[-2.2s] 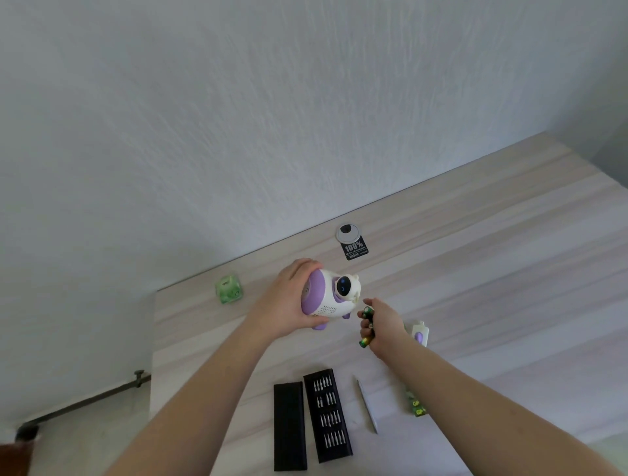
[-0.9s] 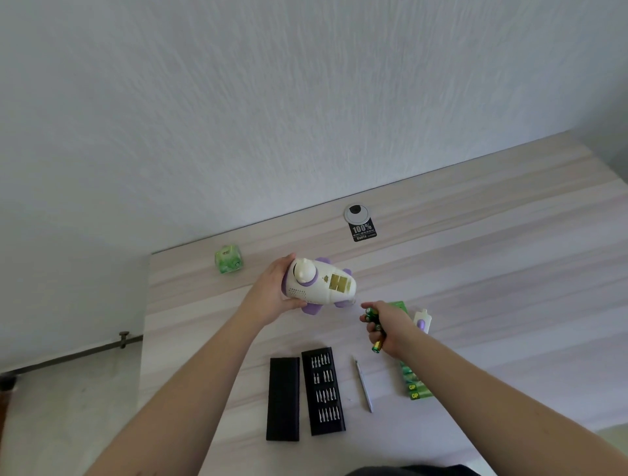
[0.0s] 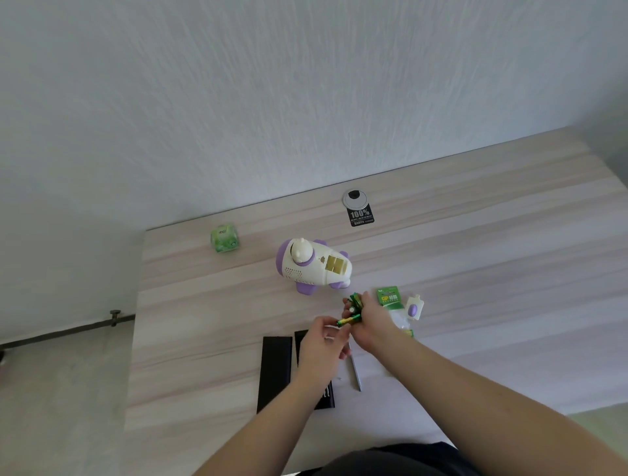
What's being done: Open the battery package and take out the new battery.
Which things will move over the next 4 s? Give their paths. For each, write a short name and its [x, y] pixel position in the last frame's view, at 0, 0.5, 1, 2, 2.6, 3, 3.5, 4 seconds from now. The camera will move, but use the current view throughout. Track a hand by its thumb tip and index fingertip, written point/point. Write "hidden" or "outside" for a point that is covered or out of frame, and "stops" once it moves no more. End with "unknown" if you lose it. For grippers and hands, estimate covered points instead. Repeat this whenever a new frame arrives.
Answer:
left hand: [347, 326]/[341, 325] [344, 316]/[341, 317] [351, 317]/[349, 312] [341, 308]/[333, 297] [321, 311]/[326, 292] [323, 314]/[325, 302] [333, 322]/[325, 291] [314, 322]/[308, 303]
right hand: [362, 294]/[350, 299] [363, 301]/[352, 303] [363, 295]/[349, 297] [365, 316]/[353, 295] [357, 319]/[348, 299] [363, 321]/[357, 293] [361, 320]/[352, 295] [359, 324]/[356, 311]

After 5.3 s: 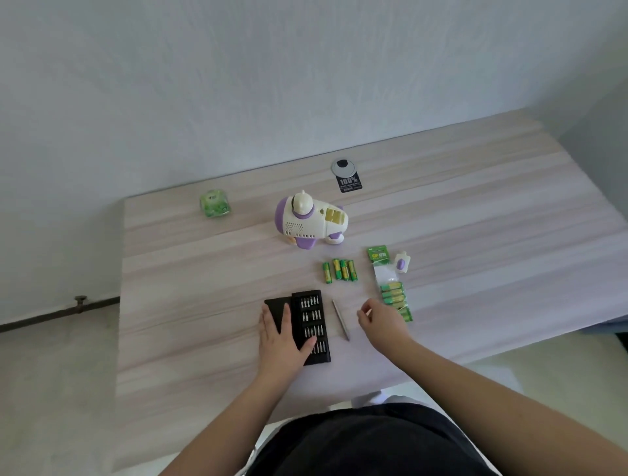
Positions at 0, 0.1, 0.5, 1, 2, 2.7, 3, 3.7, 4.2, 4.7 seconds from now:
new green and yellow battery: hidden hidden [391, 288] [391, 288] [398, 286] [397, 285] [398, 285] [400, 285] [412, 282] [367, 204]
new green and yellow battery: hidden hidden [392, 294] [392, 294] [392, 294] [392, 294] [390, 290] [399, 290] [414, 286] [375, 205]
left hand: [313, 334]/[281, 301] [313, 333]/[282, 301] [322, 316]/[307, 292] [392, 303]/[383, 283] [396, 301]/[380, 271] [394, 301]/[379, 269] [394, 300]/[378, 268] [394, 300]/[379, 267] [397, 297]/[380, 263] [293, 245]/[276, 241]
right hand: [360, 309]/[363, 315] [373, 303]/[373, 310] [413, 282]/[411, 287] [407, 282]/[397, 282] [414, 286]/[410, 277] [398, 290]/[400, 279] [394, 289]/[393, 281] [413, 283]/[404, 270] [431, 288]/[421, 277] [369, 209]/[366, 219]

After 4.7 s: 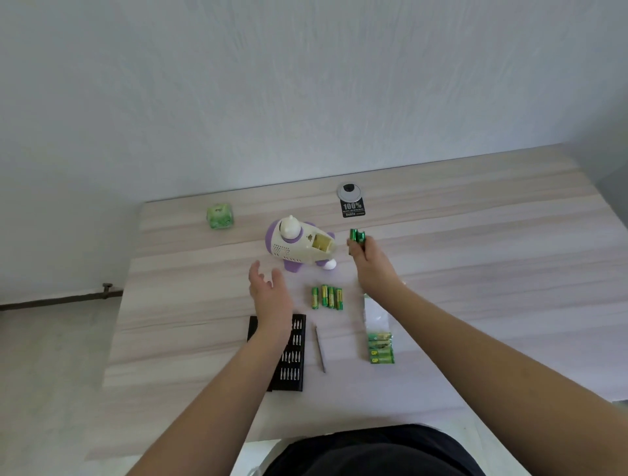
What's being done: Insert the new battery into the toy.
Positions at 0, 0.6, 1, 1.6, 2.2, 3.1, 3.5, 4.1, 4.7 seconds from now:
white and purple toy: [299, 242] [296, 244] [298, 247] [294, 263] stops
new green and yellow battery: [353, 236] [330, 246] [324, 258] [320, 275] [284, 259] [235, 264] [196, 271] [210, 276] [231, 270]
new green and yellow battery: [361, 238] [338, 249] [332, 261] [330, 277] [297, 259] [264, 263] [248, 262] [247, 255] [276, 236]
left hand: [275, 269]/[262, 261] [272, 241]/[278, 234] [271, 235]/[284, 234] [265, 244]/[280, 245] [260, 264]/[257, 246] [241, 264]/[236, 244] [222, 267]/[213, 249] [212, 241]/[219, 232] [229, 250]/[247, 244]
right hand: [353, 241]/[351, 250] [328, 251]/[324, 258] [322, 262]/[313, 264] [322, 280]/[320, 296] [290, 271]/[279, 265] [251, 260]/[236, 244] [230, 259]/[222, 233] [236, 263]/[248, 229] [270, 253]/[273, 214]

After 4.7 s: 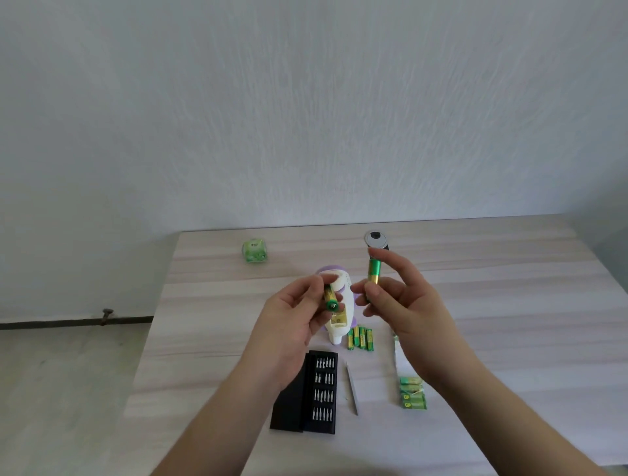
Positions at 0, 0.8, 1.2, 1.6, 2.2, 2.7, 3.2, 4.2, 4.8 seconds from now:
new green and yellow battery: [331, 297] [321, 291] [315, 302] [318, 302] [336, 310] stops
new green and yellow battery: [374, 271] [367, 289] [356, 303] [349, 305] [345, 310] [345, 311] [342, 312] stops
left hand: [323, 280]/[340, 276] [333, 301]/[335, 281] [318, 299]/[319, 286] [317, 301]/[318, 290] [334, 318]/[335, 305] [339, 315]/[339, 306] [336, 318]/[335, 306] [398, 376]/[396, 362] [414, 396]/[401, 363]
right hand: [366, 285]/[366, 253] [357, 298]/[361, 285] [354, 306]/[357, 289] [353, 306]/[351, 299] [350, 320]/[349, 307] [348, 325]/[348, 312] [347, 324]/[346, 311] [432, 370]/[424, 368] [417, 385]/[415, 375]

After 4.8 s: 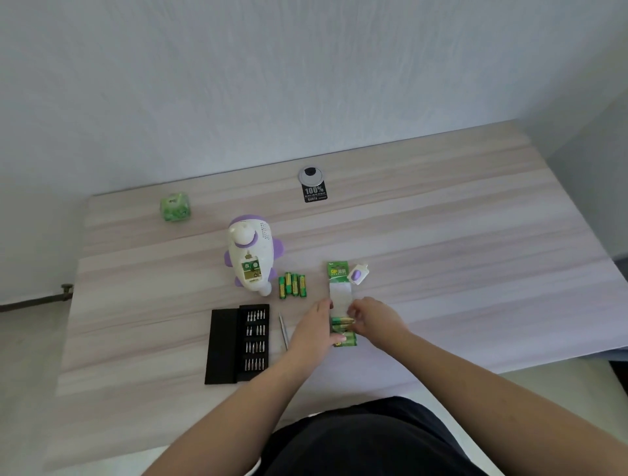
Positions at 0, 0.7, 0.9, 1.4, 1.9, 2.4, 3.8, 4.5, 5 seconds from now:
new green and yellow battery: [341, 321] [341, 315] [347, 305] [356, 298] [298, 287] [166, 303] [180, 299] [214, 296] [221, 275]
new green and yellow battery: [341, 328] [346, 311] [351, 301] [363, 295] [314, 280] [212, 288] [198, 287] [257, 269] [256, 264]
left hand: [345, 335]/[334, 305] [347, 337]/[333, 306] [346, 336]/[332, 305] [345, 322]/[333, 310] [312, 287]/[307, 267] [203, 290]/[178, 261] [193, 276]/[193, 265] [216, 279]/[224, 279] [226, 286]/[233, 273]
right hand: [350, 323]/[350, 314] [347, 321]/[354, 318] [358, 309]/[359, 312] [362, 306]/[359, 306] [307, 289]/[297, 278] [198, 294]/[194, 281] [206, 291]/[191, 300] [251, 276]/[250, 270] [251, 270]/[250, 262]

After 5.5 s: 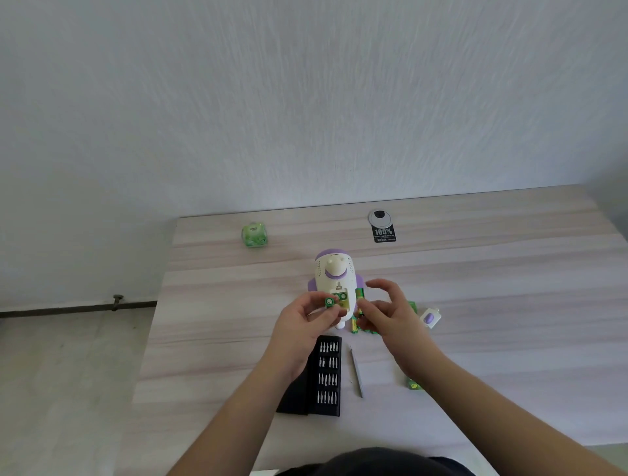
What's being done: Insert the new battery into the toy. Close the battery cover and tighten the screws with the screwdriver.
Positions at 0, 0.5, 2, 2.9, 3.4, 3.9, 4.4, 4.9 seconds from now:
new green and yellow battery: [360, 299] [361, 303] [348, 306] [344, 305] stops
left hand: [337, 307]/[334, 298] [321, 304]/[334, 294] [339, 312]/[337, 301] [325, 291]/[315, 263] [334, 311]/[337, 255] [336, 294]/[333, 269] [334, 294]/[332, 271] [336, 295]/[328, 272]
right hand: [359, 299]/[361, 287] [371, 302]/[352, 296] [348, 312]/[349, 303] [349, 296]/[356, 277] [348, 293]/[345, 272] [345, 289]/[335, 275] [421, 293]/[410, 289] [427, 320]/[423, 309]

